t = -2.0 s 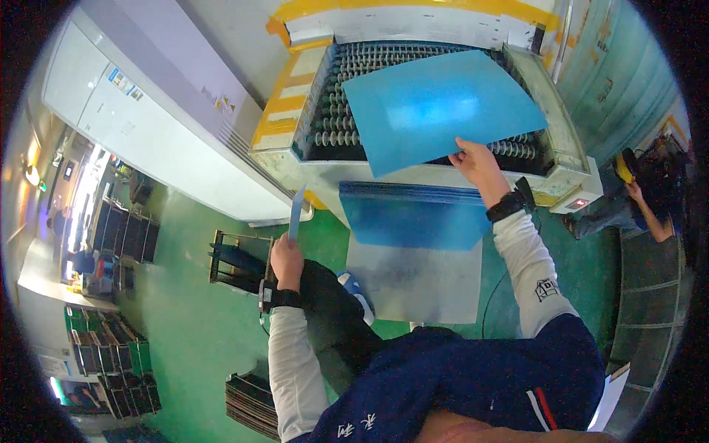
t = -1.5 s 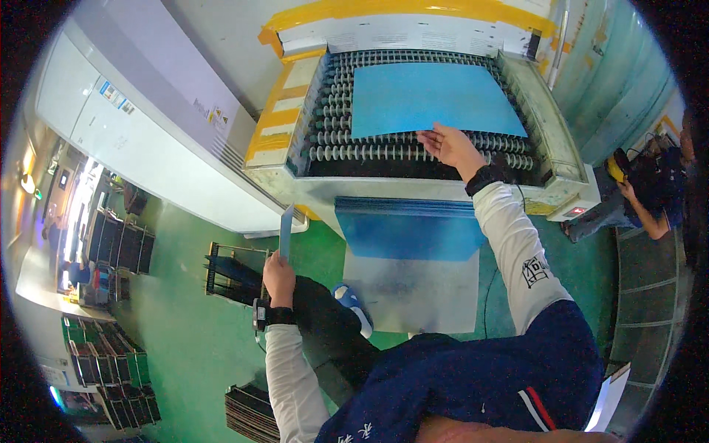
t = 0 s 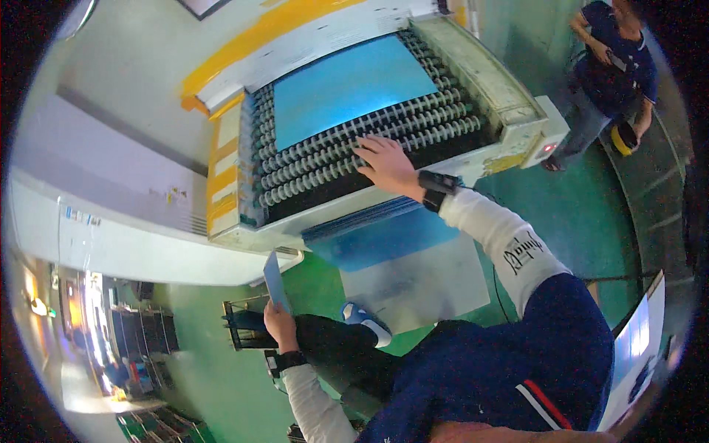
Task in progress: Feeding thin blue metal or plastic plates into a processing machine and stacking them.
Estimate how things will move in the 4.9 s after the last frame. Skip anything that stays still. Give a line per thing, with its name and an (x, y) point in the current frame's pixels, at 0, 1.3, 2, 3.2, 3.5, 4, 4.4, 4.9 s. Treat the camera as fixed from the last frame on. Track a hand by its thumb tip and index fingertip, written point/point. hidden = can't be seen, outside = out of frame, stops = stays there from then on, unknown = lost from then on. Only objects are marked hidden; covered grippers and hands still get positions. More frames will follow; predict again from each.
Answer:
large thin blue plate: hidden (395, 235) (393, 233) (388, 247) (378, 256) (380, 241) (369, 152) (373, 154)
right hand: (363, 168)/(358, 149) (470, 203)/(468, 195) (467, 198)/(469, 193) (464, 217)/(467, 212) (422, 235)/(423, 232) (412, 226)/(417, 218) (447, 190)/(441, 185) (409, 191)/(410, 197)

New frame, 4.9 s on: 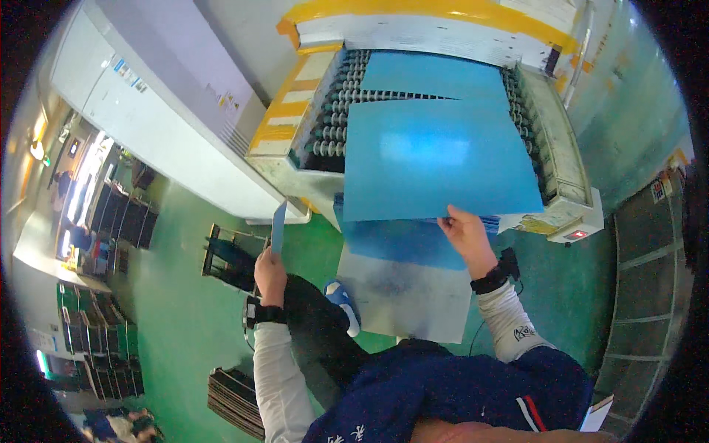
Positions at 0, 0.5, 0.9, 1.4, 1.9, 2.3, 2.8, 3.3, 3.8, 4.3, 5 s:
large thin blue plate: (438, 158) (438, 161) (438, 162) (435, 166) (435, 178) (430, 198) (391, 173) (326, 216) (317, 232) (341, 241) (344, 236)
narrow pale blue copper-edged board: (278, 229) (279, 228) (278, 227) (248, 225) (278, 244) (343, 266) (325, 284) (281, 319) (277, 329) (281, 315) (284, 315)
left hand: (276, 254)/(276, 248) (276, 253)/(275, 249) (276, 250)/(275, 244) (251, 247)/(252, 245) (248, 259)/(255, 240) (320, 263)/(326, 255) (299, 285)/(305, 275) (252, 314)/(267, 304) (249, 327)/(257, 317) (254, 315)/(261, 310) (258, 314)/(261, 312)
right hand: (453, 207)/(451, 212) (440, 213)/(439, 218) (438, 213)/(437, 217) (436, 219)/(434, 223) (432, 235)/(431, 238) (429, 275)/(426, 268) (414, 288)/(411, 281) (376, 286)/(371, 288) (441, 184)/(441, 180) (427, 98)/(434, 80) (432, 101)/(437, 95)

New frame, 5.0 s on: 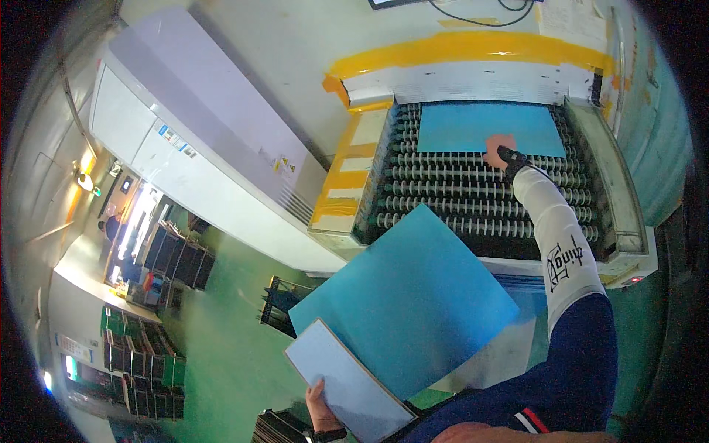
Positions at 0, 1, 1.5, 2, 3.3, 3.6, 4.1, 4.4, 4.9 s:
large thin blue plate: (490, 128) (480, 133) (487, 96) (525, 87) (489, 133) (490, 130) (490, 125) (500, 126) (500, 126)
right hand: (489, 156)/(493, 148) (495, 166)/(495, 163) (552, 44)/(551, 30) (605, 85)/(603, 87) (476, 161)/(480, 147) unknown

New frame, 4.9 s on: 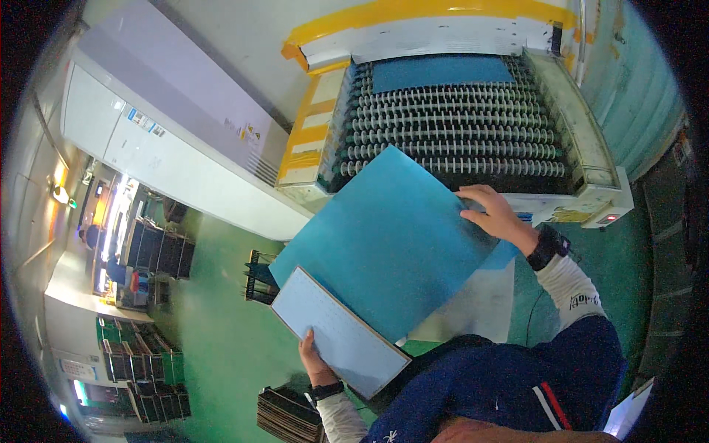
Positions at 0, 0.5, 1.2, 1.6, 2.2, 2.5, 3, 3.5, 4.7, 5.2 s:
large thin blue plate: (385, 244) (391, 246) (405, 251) (444, 292) (486, 76) (476, 126) (471, 114) (448, 93) stops
narrow pale blue copper-edged board: (339, 331) (341, 331) (340, 338) (319, 332) (329, 323) (329, 320) (325, 321) (328, 319) (340, 310) (362, 288)
left hand: (309, 332)/(318, 328) (311, 331)/(319, 324) (309, 335)/(318, 322) (293, 342)/(301, 326) (302, 329)/(310, 315) (301, 325)/(311, 312) (300, 324)/(309, 311) (301, 325)/(310, 315) (312, 319)/(316, 309) (335, 292)/(344, 282)
right hand: (465, 216)/(462, 194) (477, 286)/(467, 240) (441, 277)/(418, 263) (472, 203)/(451, 187) (526, 133)/(516, 116) (491, 158)/(488, 158) (466, 141)/(463, 142) (453, 136)/(444, 147) (432, 178)/(429, 161) (431, 298)/(428, 300)

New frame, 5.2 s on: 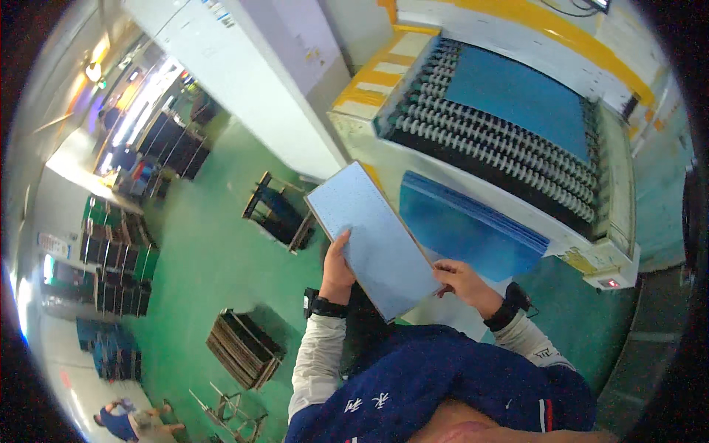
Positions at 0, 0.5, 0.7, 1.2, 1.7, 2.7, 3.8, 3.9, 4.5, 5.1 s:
narrow pale blue copper-edged board: (372, 240) (456, 201) (503, 185) (515, 176) (518, 169) (529, 164) (508, 136) (508, 135) (507, 132) (510, 120)
left hand: (345, 234)/(356, 228) (388, 219)/(395, 218) (355, 208)/(359, 211) (339, 213)/(333, 217) (345, 218)/(336, 218) (351, 216)/(340, 217) stops
right hand: (435, 275)/(430, 277) (497, 254)/(489, 252) (522, 238)/(516, 231) (526, 222)/(520, 217) (523, 221)/(517, 219) (538, 217)/(532, 218) (501, 191)/(508, 170) (501, 190)/(508, 170) (492, 202)/(494, 185) (497, 160)/(511, 142)

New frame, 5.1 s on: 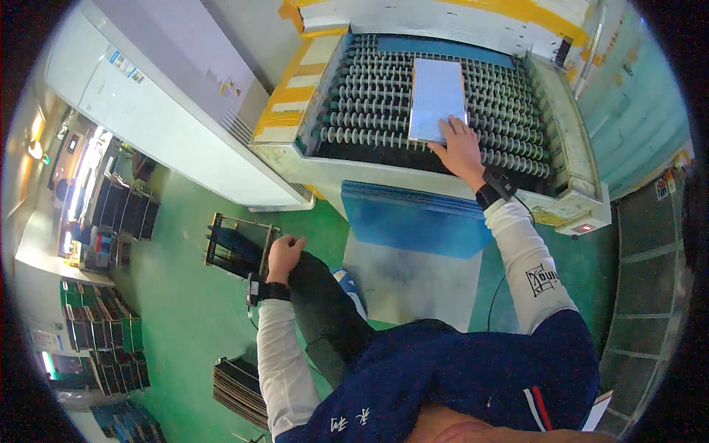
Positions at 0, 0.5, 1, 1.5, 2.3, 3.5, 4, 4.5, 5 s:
narrow pale blue copper-edged board: (438, 101) (439, 98) (439, 101) (434, 103) (433, 79) (436, 63) stops
large thin blue plate: hidden hidden hidden hidden (418, 225) (418, 225) (414, 226) (415, 231) (405, 258)
right hand: (434, 144)/(445, 122) (439, 141)/(449, 119) (440, 144)/(450, 122) (439, 148)/(446, 124) (451, 115)/(456, 99) (431, 149)/(428, 140) (426, 225)/(425, 214) (420, 223)/(423, 218) (405, 259)/(407, 255)

